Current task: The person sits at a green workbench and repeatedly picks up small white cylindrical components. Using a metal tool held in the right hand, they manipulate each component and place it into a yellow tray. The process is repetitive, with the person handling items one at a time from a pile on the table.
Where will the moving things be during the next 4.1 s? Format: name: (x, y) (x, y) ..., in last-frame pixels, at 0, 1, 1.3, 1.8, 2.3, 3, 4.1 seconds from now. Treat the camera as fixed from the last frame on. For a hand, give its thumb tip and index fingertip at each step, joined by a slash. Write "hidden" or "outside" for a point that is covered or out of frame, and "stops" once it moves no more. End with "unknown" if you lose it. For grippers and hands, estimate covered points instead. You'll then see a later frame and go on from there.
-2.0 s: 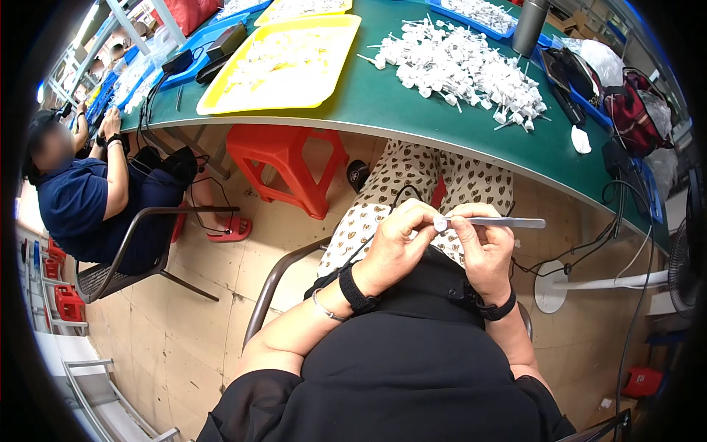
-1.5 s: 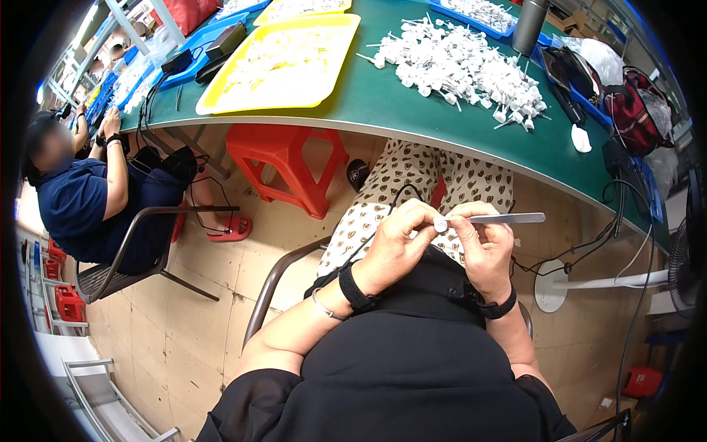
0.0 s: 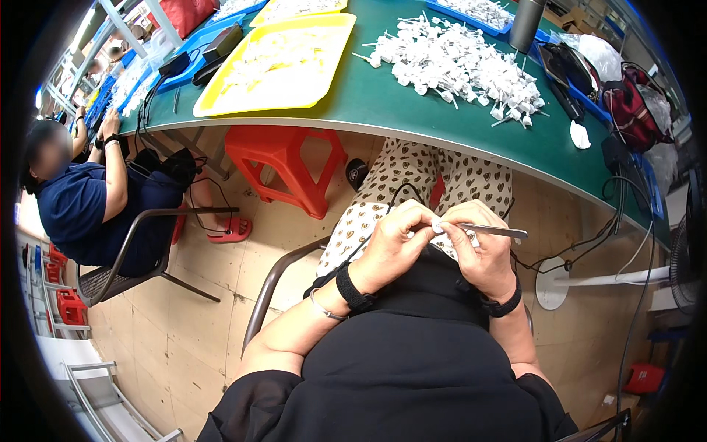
metal tweezers: (486, 229) (491, 217) (493, 222) (481, 237) (488, 207) (489, 210) (488, 216)
left hand: (432, 231)/(436, 224) (432, 218)/(433, 209) (433, 222)/(435, 213) (430, 222)/(432, 215) (435, 226)/(436, 222) stops
right hand: (444, 223)/(448, 221) (454, 216)/(453, 208) (451, 219)/(452, 212) (440, 221)/(443, 216) (456, 217)/(453, 210) stops

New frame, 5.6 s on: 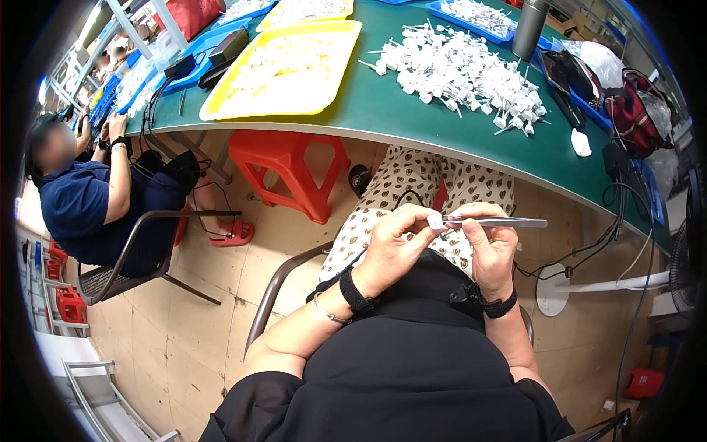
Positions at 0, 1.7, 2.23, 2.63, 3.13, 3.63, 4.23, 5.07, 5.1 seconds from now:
metal tweezers: (495, 222) (492, 228) (489, 238) (487, 241) (492, 234) (494, 232) (495, 231) (490, 238) (490, 238)
right hand: (463, 224)/(462, 212) (453, 224)/(452, 218) (446, 227)/(448, 221) (444, 228)/(447, 225) (449, 227)/(451, 224) (450, 227)/(452, 223) (453, 225)/(456, 219) (446, 227)/(449, 221) (446, 227)/(450, 221)

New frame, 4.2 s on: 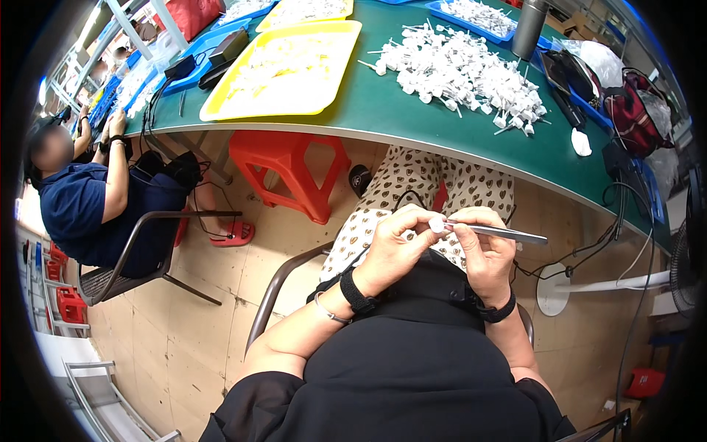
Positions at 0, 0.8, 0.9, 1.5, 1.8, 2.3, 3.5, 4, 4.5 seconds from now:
small white cylindrical component: (436, 224) (437, 226) (437, 226) (330, 98) hidden hidden hidden hidden hidden
left hand: (440, 232)/(442, 222) (438, 231)/(440, 221) (438, 231)/(440, 221) (339, 103)/(336, 87) (315, 71)/(301, 42) (431, 101)/(433, 93) (439, 227)/(442, 210) (439, 231)/(442, 223) (440, 233)/(443, 225)
right hand: (453, 225)/(456, 219) (446, 227)/(449, 220) (446, 227)/(450, 220) (472, 219)/(476, 210) (463, 220)/(467, 213) (465, 220)/(469, 214) (459, 223)/(459, 213) (455, 224)/(454, 218) (454, 223)/(453, 219)

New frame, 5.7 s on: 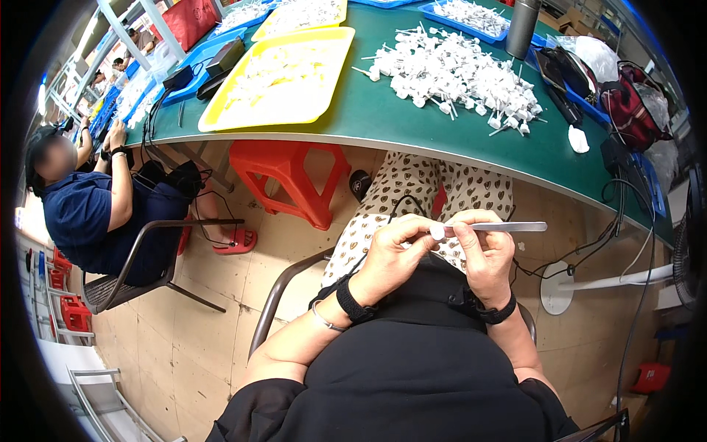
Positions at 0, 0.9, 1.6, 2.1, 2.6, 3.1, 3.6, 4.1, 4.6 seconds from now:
right hand: (456, 224)/(454, 222) (451, 227)/(449, 226) (450, 228)/(448, 223) (452, 226)/(452, 225) (449, 230)/(450, 226) (444, 233)/(446, 227) (447, 229)/(449, 225) stops

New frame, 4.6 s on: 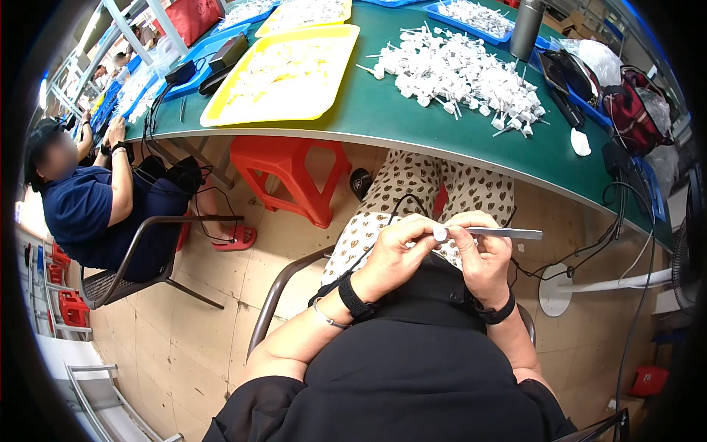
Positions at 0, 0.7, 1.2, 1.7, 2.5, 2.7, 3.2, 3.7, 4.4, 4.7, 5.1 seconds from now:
metal tweezers: (493, 232) (494, 228) (493, 230) (493, 228) (483, 246) (487, 243) (492, 230) stops

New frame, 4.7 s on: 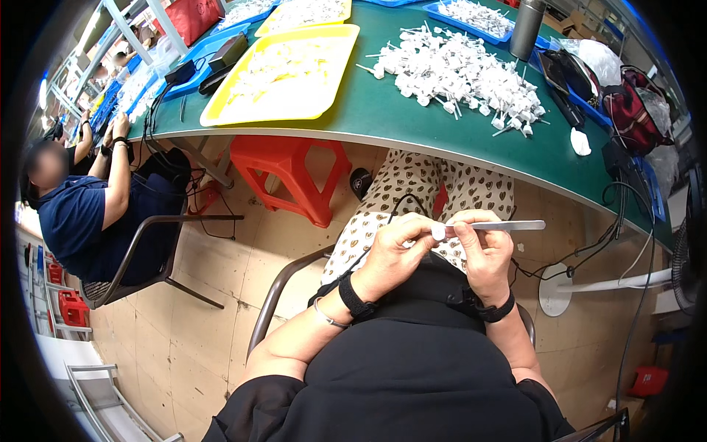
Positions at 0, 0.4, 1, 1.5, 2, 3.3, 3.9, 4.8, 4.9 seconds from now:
metal tweezers: (495, 225) (495, 228) (497, 227) (496, 225) (508, 217) (525, 215) (499, 226) (495, 232) (494, 231)
small white cylindrical component: (439, 232) (438, 230) (439, 232) (435, 234) (428, 212) hidden hidden hidden hidden
small white cylindrical component: hidden hidden hidden hidden hidden (461, 70) (438, 226) stops
left hand: (435, 238)/(439, 231) (435, 238)/(442, 230) (436, 238)/(441, 230) (426, 232)/(437, 220) (422, 214)/(428, 198) (470, 83)/(463, 73) (439, 233)/(442, 225) stops
right hand: (457, 223)/(455, 222) (457, 224)/(455, 223) (455, 229)/(455, 226) (466, 224)/(463, 217) (482, 213)/(476, 206) (502, 208)/(494, 197) (459, 228)/(463, 210) (451, 228)/(450, 223) (451, 227)/(450, 222)

